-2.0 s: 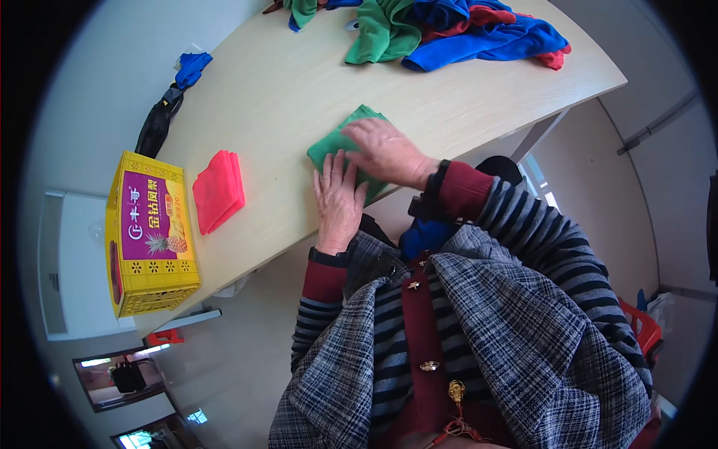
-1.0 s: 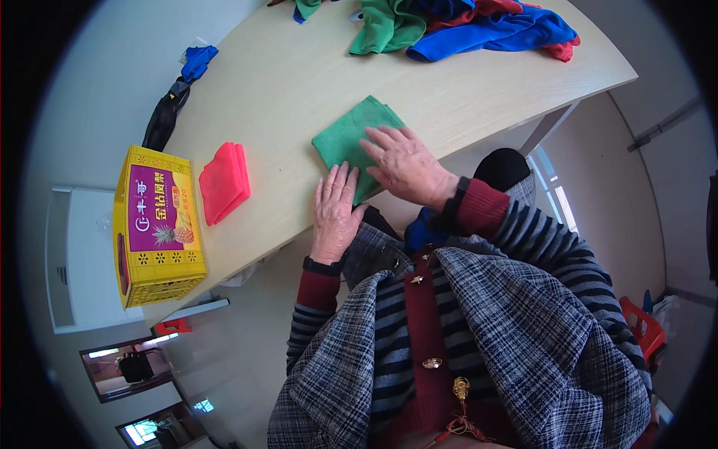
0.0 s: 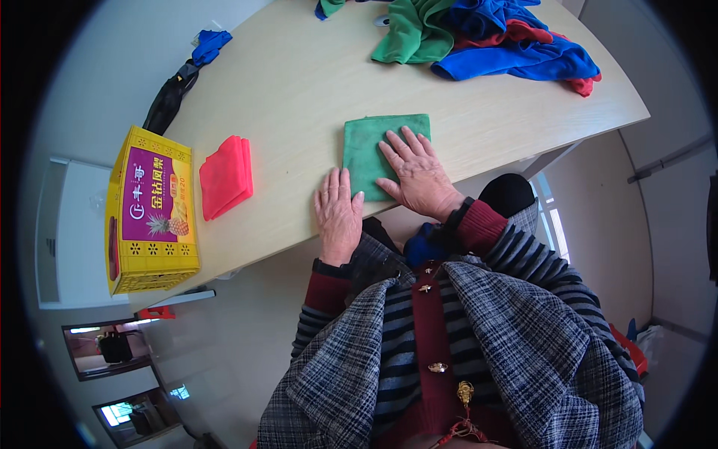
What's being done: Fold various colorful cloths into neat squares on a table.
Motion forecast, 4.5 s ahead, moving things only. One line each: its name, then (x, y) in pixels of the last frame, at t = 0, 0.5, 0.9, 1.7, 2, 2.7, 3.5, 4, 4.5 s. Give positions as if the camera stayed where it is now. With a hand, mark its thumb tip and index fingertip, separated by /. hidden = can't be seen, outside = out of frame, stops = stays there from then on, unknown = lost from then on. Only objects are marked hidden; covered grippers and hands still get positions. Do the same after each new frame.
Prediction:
left hand: (363, 192)/(346, 169) (392, 174)/(374, 146) (404, 172)/(379, 141) (407, 173)/(380, 142) unknown
right hand: (379, 179)/(384, 143) (385, 179)/(385, 143) (397, 178)/(392, 142) unknown

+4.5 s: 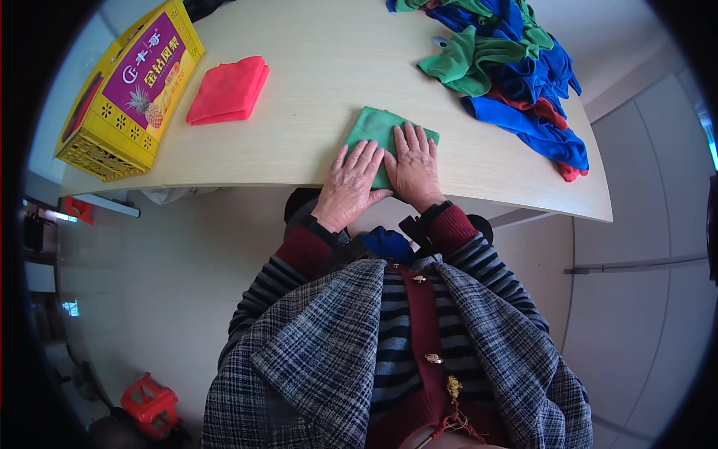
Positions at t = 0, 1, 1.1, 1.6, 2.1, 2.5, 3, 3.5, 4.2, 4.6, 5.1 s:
right hand: (384, 154)/(399, 128) (385, 160)/(398, 133) (385, 160)/(398, 133) (397, 156)/(403, 129) (409, 171)/(418, 146) (369, 150)/(376, 124) stops

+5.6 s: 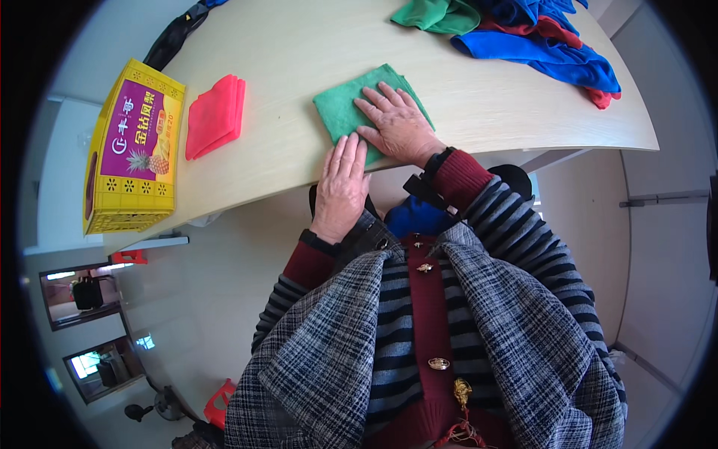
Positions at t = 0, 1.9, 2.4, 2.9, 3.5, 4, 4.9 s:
folded green cloth: (370, 113) hidden (368, 117) (372, 113) (373, 116) (371, 120) (388, 124)

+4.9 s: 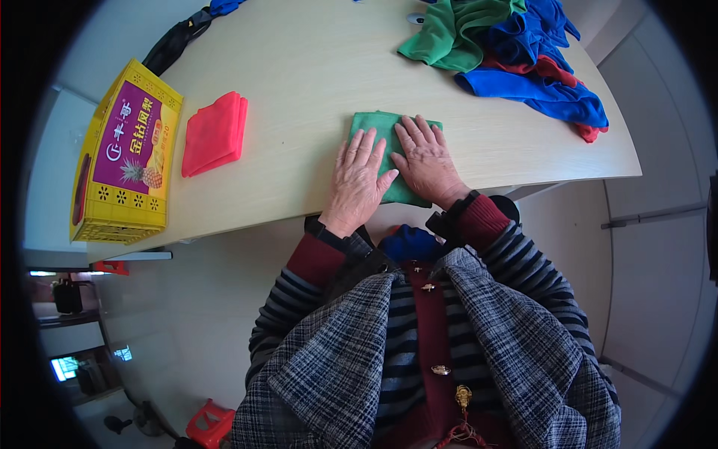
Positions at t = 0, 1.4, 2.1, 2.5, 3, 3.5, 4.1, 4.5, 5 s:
folded green cloth: (393, 157) (394, 159) (365, 177) (280, 206) (200, 117) (208, 121) (204, 117) (206, 127) (208, 126)
left hand: (395, 175)/(384, 145) (389, 157)/(380, 128) (363, 214)/(369, 205) (259, 203)/(265, 184) (186, 125)/(189, 122) (189, 129)/(195, 126) (184, 120)/(189, 119) (198, 143)/(209, 146) (298, 172)/(298, 176)
right hand: (394, 157)/(400, 127) (397, 161)/(405, 129) (384, 163)/(389, 131) (399, 171)/(400, 142) stops

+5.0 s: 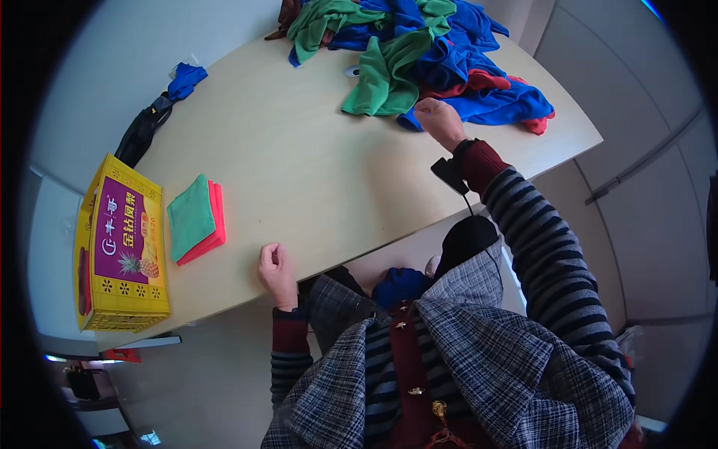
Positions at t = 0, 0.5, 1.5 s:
loose green cloth: (384, 79) (388, 77) (331, 213)
left hand: (281, 245)/(281, 249) (285, 244)/(284, 247) (260, 278)/(245, 270)
right hand: (415, 112)/(416, 112) (412, 96)/(418, 99) (386, 225)/(383, 217)

